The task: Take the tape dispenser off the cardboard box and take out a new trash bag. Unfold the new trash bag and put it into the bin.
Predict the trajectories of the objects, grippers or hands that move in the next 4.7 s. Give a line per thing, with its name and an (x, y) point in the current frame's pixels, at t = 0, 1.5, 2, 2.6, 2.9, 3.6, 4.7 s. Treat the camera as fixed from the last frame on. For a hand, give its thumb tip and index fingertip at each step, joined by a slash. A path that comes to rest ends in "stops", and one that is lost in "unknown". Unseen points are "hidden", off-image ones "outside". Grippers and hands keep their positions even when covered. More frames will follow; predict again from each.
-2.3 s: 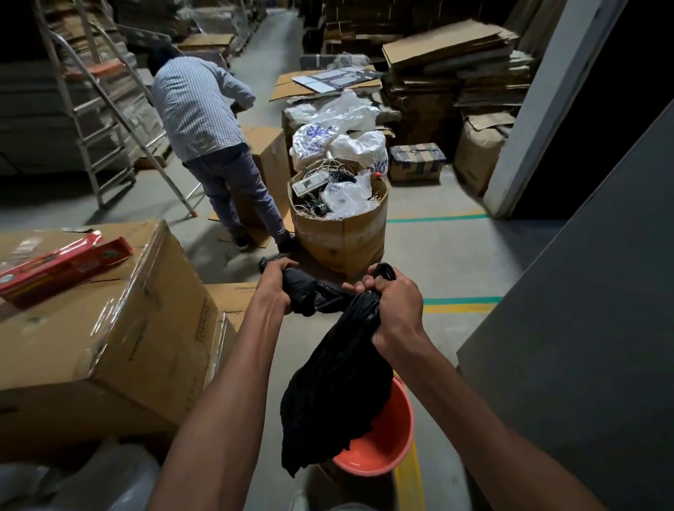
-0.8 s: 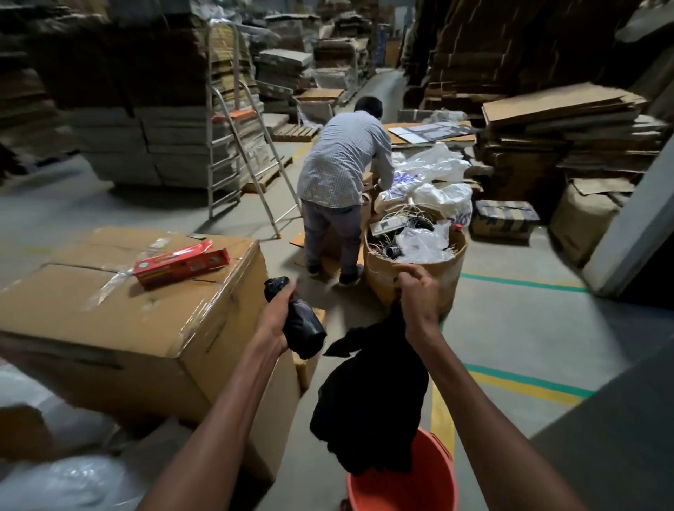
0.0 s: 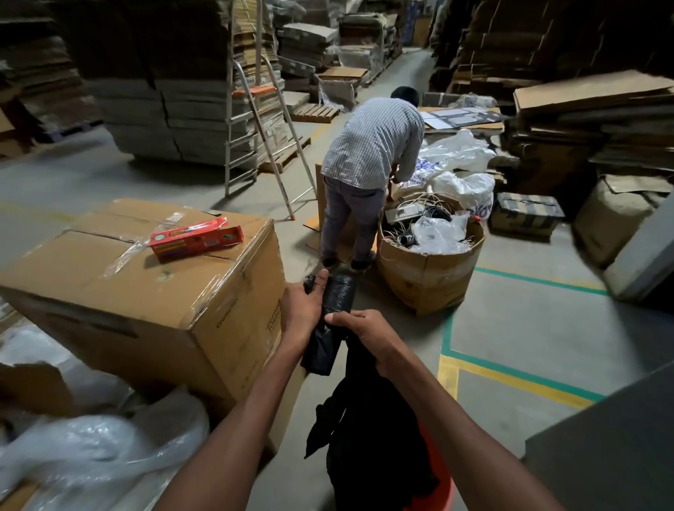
roll of black trash bags: (329, 322) (224, 282) (197, 273) (204, 268) (202, 266) (210, 274) (210, 274)
black trash bag: (371, 432) (265, 308) (267, 275) (259, 301) (285, 321) (318, 332) (415, 418)
left hand: (324, 267)/(321, 297) (206, 252)/(206, 262) (192, 259)/(195, 250) (224, 265)/(208, 254) (233, 267)/(212, 253) (281, 301)/(291, 294) (402, 336)/(404, 343)
right hand: (324, 321)/(324, 326) (206, 276)/(217, 271) (196, 262)/(202, 256) (265, 233)/(263, 233) (305, 239)/(300, 244) (331, 284)/(336, 280) (439, 327)/(398, 344)

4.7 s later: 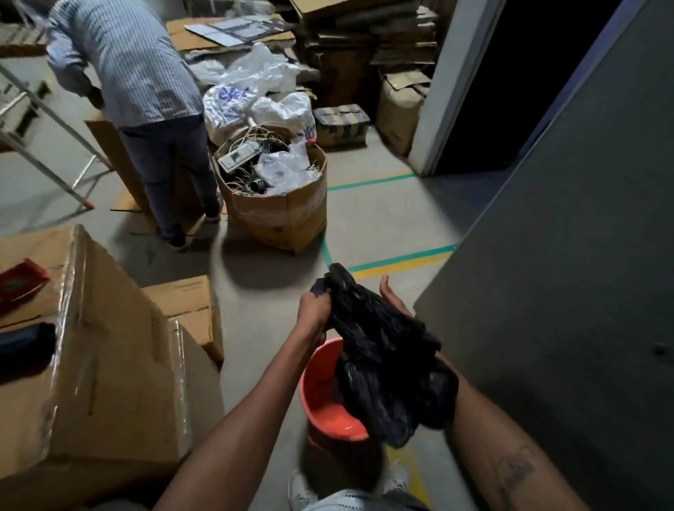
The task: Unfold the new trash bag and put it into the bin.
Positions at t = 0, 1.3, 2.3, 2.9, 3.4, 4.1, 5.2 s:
black trash bag: (388, 356) (362, 337) (362, 361) (377, 390) (388, 394) (390, 373) (362, 406)
left hand: (336, 290)/(341, 295) (338, 326)/(345, 330) (308, 325)/(295, 341) (322, 366)/(323, 358) (333, 373)/(331, 401) (339, 401)/(335, 417) (292, 415)/(293, 417)
right hand: (374, 266)/(340, 301) (392, 326)/(389, 325) (435, 348)/(431, 351) (440, 369)/(433, 365) (441, 363)/(438, 369) (447, 351)/(442, 349) (425, 381)/(426, 384)

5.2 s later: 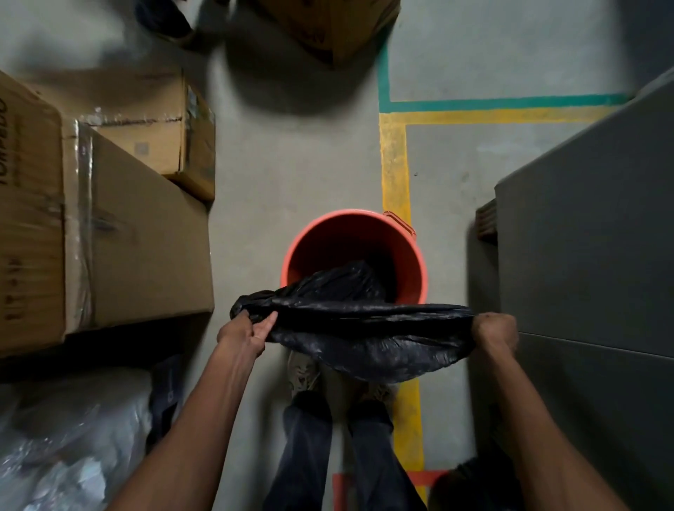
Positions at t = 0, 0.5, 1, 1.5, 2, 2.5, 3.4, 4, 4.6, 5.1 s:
black trash bag: (358, 329) (363, 314) (368, 307) (361, 312) (359, 311) (361, 313) (355, 309) (354, 300) (354, 293) (351, 258)
left hand: (247, 312)/(254, 311) (266, 286)/(280, 303) (270, 277)/(276, 298) (272, 288)/(269, 319) (275, 290)/(281, 307) (299, 301)/(283, 316) (351, 322)/(348, 296) (321, 301)/(308, 275) (316, 268)/(296, 269) (340, 220)/(324, 215)
right hand: (479, 324)/(477, 324) (489, 313)/(460, 309) (472, 299)/(457, 288) (452, 310)/(440, 299) (450, 314)/(437, 309) (428, 318)/(429, 316) (348, 301)/(349, 294) (408, 301)/(407, 295) (401, 277)/(405, 289) (371, 228)/(386, 213)

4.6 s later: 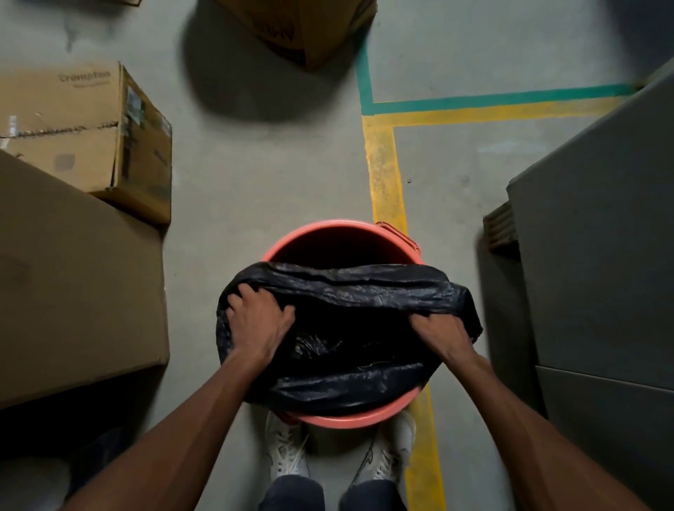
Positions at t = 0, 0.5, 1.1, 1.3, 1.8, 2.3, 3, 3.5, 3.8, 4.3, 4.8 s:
black trash bag: (342, 335) (335, 285) (335, 288) (338, 297) (340, 310) (338, 319) (346, 332) (347, 330) (343, 331) (354, 326) (353, 323)
red plastic bin: (342, 316) (342, 316) (342, 316) (342, 316) (342, 316) (342, 316) (342, 316) (342, 316) (342, 316) (352, 327) (353, 332)
left hand: (287, 303)/(260, 306) (316, 234)/(296, 229) (290, 245)/(274, 265) (287, 312)/(255, 295) (295, 374)/(233, 318) (337, 403)/(313, 369) (323, 450)/(319, 443) (255, 445)/(263, 436) (240, 367)/(248, 366) (276, 266)/(281, 279) (340, 317)/(348, 325)
right hand: (407, 308)/(414, 326) (360, 242)/(379, 222) (390, 241)/(413, 248) (390, 294)/(424, 277) (406, 360)/(432, 312) (402, 365)/(439, 351) (407, 443)/(406, 425) (457, 382)/(435, 344) (451, 337)/(441, 338) (405, 263)/(408, 261) (355, 343)/(347, 348)

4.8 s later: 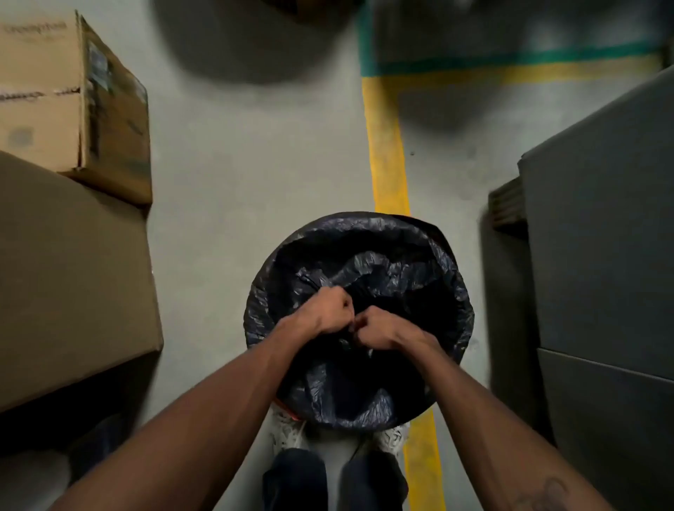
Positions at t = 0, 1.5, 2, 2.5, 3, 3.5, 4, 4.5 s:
left hand: (344, 310)/(353, 318) (328, 297)/(319, 300) (338, 354)/(333, 339) (347, 339)/(339, 329) (346, 356)/(342, 339) (347, 358)/(338, 336) (349, 370)/(342, 352) (353, 349)/(347, 336)
right hand: (361, 338)/(352, 343) (360, 310)/(365, 312) (355, 357)/(364, 343) (342, 311)/(353, 309) (351, 315)/(359, 297) (380, 357)/(382, 332) (388, 361)/(389, 341) (424, 281)/(436, 249)

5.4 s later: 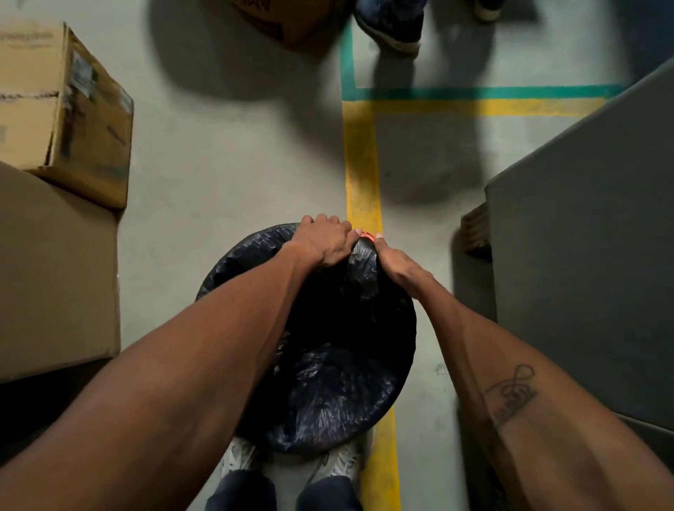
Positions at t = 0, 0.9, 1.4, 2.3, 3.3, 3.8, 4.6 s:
black trash bag: (321, 337) (311, 335) (307, 332) (305, 333) (275, 310) (272, 292) (270, 294)
red plastic bin: (316, 339) (312, 335) (308, 334) (306, 334) (278, 311) (275, 292) (275, 293)
left hand: (358, 231)/(341, 232) (265, 345)/(256, 315) (272, 397)/(272, 375) (219, 339)/(210, 299) (184, 340)/(153, 306) (159, 314)/(146, 272) outside
right hand: (376, 230)/(378, 258) (308, 305)/(317, 276) (315, 318)/(332, 295) (396, 350)/(426, 343) (330, 373)/(341, 364) (348, 346)/(359, 338) (200, 321)/(278, 259)

